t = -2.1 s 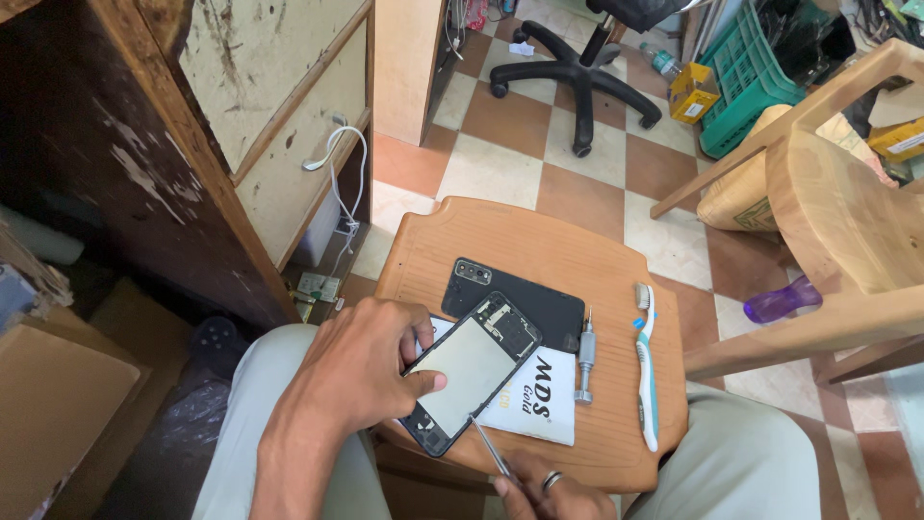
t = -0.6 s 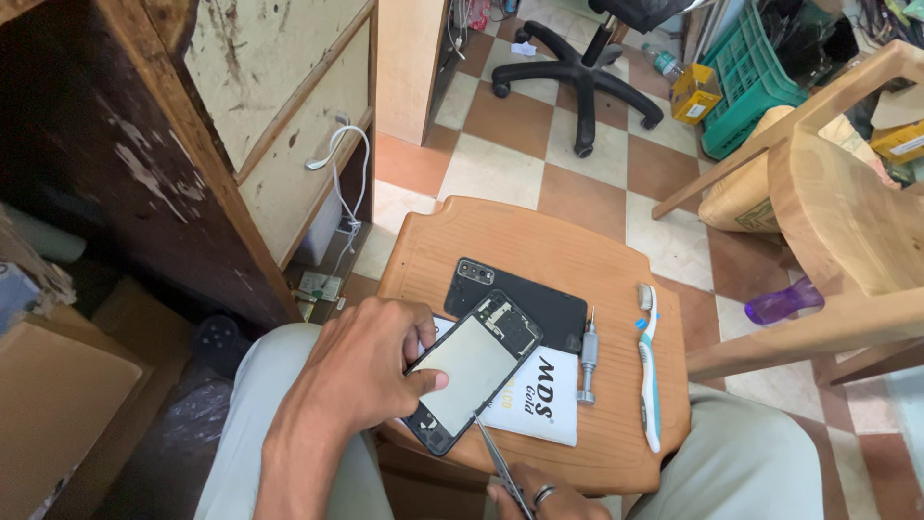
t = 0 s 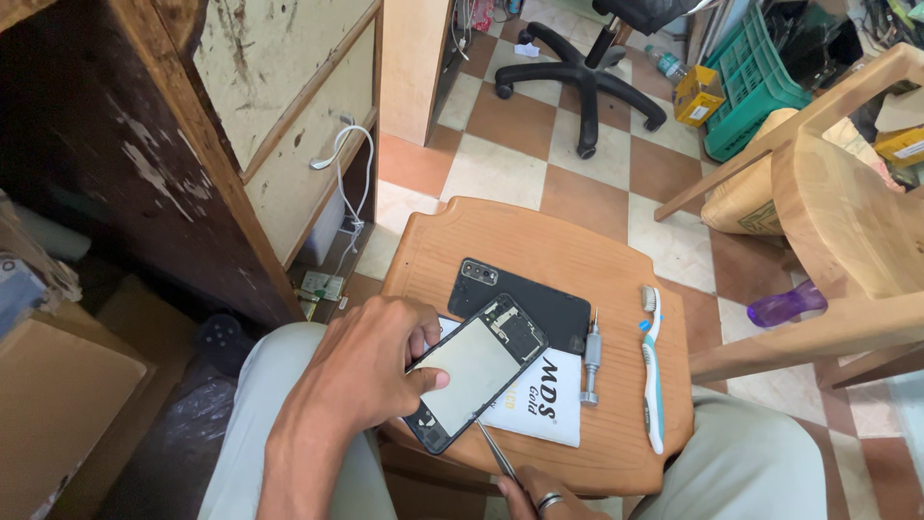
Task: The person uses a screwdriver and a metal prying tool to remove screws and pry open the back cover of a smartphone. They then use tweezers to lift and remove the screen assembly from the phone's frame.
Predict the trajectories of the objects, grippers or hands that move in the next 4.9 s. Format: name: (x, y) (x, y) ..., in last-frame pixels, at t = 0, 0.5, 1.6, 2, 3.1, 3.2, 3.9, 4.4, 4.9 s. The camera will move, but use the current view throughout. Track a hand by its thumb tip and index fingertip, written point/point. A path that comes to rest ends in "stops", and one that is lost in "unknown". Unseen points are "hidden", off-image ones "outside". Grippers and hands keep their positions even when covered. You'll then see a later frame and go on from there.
left hand: (445, 388)/(425, 344) (438, 387)/(428, 347) (437, 389)/(428, 343) (436, 389)/(426, 346) (436, 387)/(428, 343) (441, 386)/(426, 343) (436, 384)/(428, 341) (432, 383)/(429, 342) (429, 378)/(426, 338)

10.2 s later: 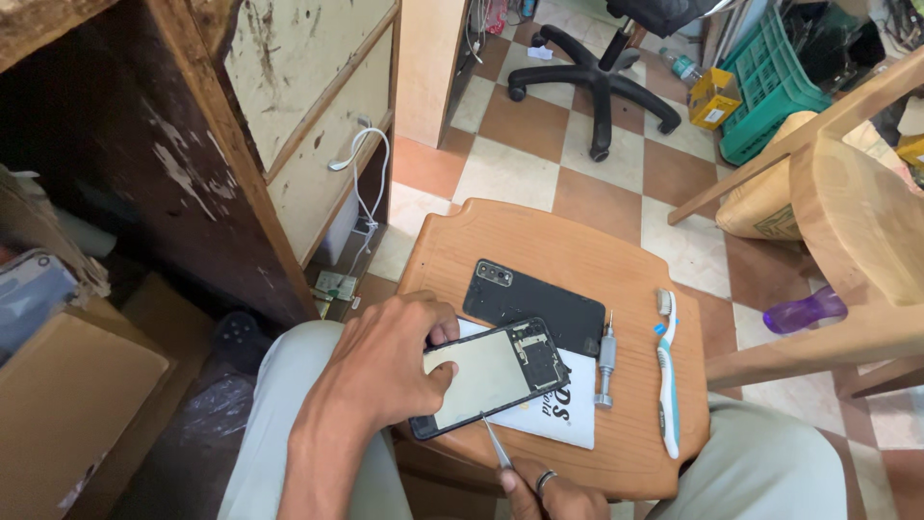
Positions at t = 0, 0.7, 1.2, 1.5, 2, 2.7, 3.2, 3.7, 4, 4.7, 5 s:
metal tweezers: (504, 459) (515, 470) (525, 460) (530, 450) (584, 453) (610, 483) (608, 479) (617, 494) (678, 503) (630, 494) (608, 454)
left hand: (446, 372)/(448, 335) (446, 372)/(443, 338) (442, 374)/(440, 342) (473, 369)/(483, 329) (532, 419)/(535, 410) (575, 454)/(554, 446) (574, 444)/(557, 440) (597, 463)/(564, 449) (550, 401)/(548, 401) (606, 478)/(577, 469) (568, 432)/(548, 426)
right hand: (509, 473)/(514, 459) (507, 480)/(520, 460) (504, 478)/(522, 458) (528, 466)/(535, 452) (591, 470)/(592, 440) (636, 514)/(625, 483) (633, 508)/(624, 477) (636, 510)/(629, 480) (635, 509)/(630, 481) (641, 508)/(640, 482) (638, 498)/(639, 471)

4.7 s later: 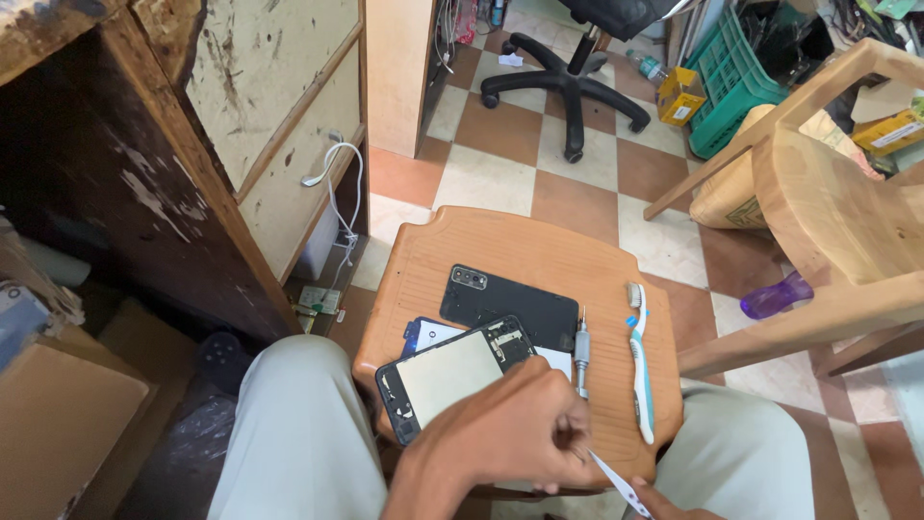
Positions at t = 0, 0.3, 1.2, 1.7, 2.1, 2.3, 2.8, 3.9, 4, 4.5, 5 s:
metal tweezers: (624, 488) (599, 450) (572, 443) (587, 462) (585, 433) (571, 423) (590, 420) (568, 375) (560, 405) (571, 403) (570, 423)
left hand: (583, 471)/(556, 464) (545, 429)/(525, 425) (515, 411)/(517, 408) (532, 445)/(520, 430) (545, 441)/(520, 435) (522, 425)/(509, 424) (526, 405)/(533, 389) (516, 414)/(502, 409) (521, 410)/(498, 411) (529, 422)/(523, 404) (533, 442)/(500, 427)
right hand: (636, 502)/(633, 476) (630, 491)/(629, 465) (590, 460)/(598, 434) (587, 474)/(588, 455) (601, 447)/(602, 421) (621, 476)/(598, 425) (610, 449)/(606, 408) (565, 395)/(565, 383) (570, 404)/(573, 390) (569, 421)/(555, 398) (566, 432)/(546, 415)

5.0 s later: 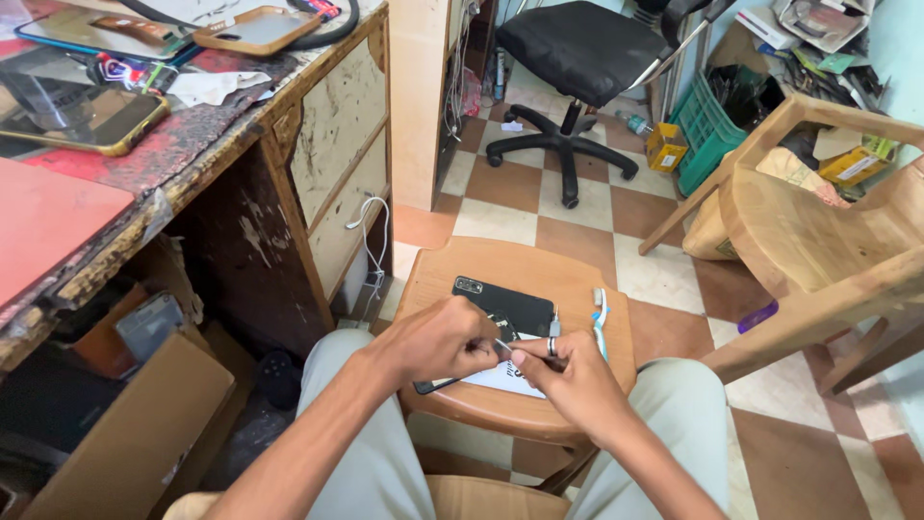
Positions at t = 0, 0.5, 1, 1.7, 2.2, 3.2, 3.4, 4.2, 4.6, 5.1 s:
metal tweezers: (520, 357) (517, 358) (522, 361) (529, 366) (514, 351) (523, 381) (519, 380) (527, 373) (542, 393) (534, 366)
left hand: (489, 356)/(471, 350) (489, 347)/(466, 357) (437, 300)/(429, 315) (487, 360)/(491, 356) (483, 350)/(473, 343) (479, 362)/(479, 357) (479, 367)/(472, 358) (482, 368)/(471, 362) (489, 361)/(474, 359) (490, 352)/(474, 357)
right hand: (516, 359)/(507, 356) (517, 363)/(512, 354) (544, 361)/(542, 346) (521, 368)/(518, 352) (521, 363)/(518, 345) (519, 378)/(502, 390) (518, 375)/(501, 387) (524, 381)/(528, 369) (529, 373)/(519, 390) (529, 367)/(538, 372)

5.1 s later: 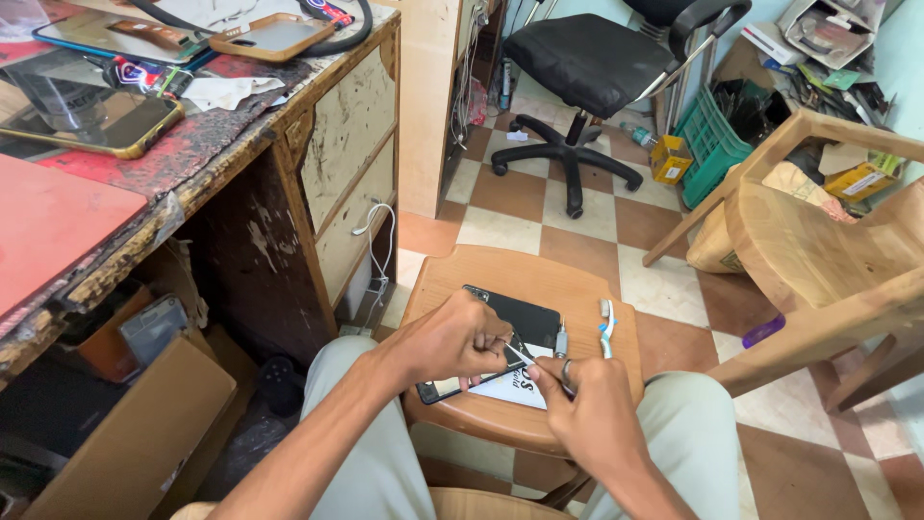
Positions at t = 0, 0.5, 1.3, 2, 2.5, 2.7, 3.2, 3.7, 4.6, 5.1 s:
metal tweezers: (540, 370) (534, 368) (529, 375) (531, 399) (559, 349) (561, 391) (535, 349) (478, 322) (474, 326) (477, 319)
small thin metal blade: hidden hidden hidden hidden hidden hidden hidden (558, 379) (650, 353) (550, 359)
left hand: (497, 355)/(480, 361) (498, 353)/(479, 359) (492, 368)/(491, 366) (490, 369)/(464, 376) (437, 282)/(439, 295) (498, 337)/(498, 344) (533, 365)/(540, 375) (489, 370)/(504, 370) (453, 329)/(476, 319) (475, 352)/(452, 322)
right hand: (536, 371)/(544, 375) (534, 373)/(531, 374) (529, 381)/(530, 379) (523, 388)/(514, 400) (560, 385)/(554, 352) (543, 362)/(532, 363) (563, 351)/(554, 349) (559, 390)/(562, 406) (629, 339)/(633, 360) (537, 394)/(542, 362)

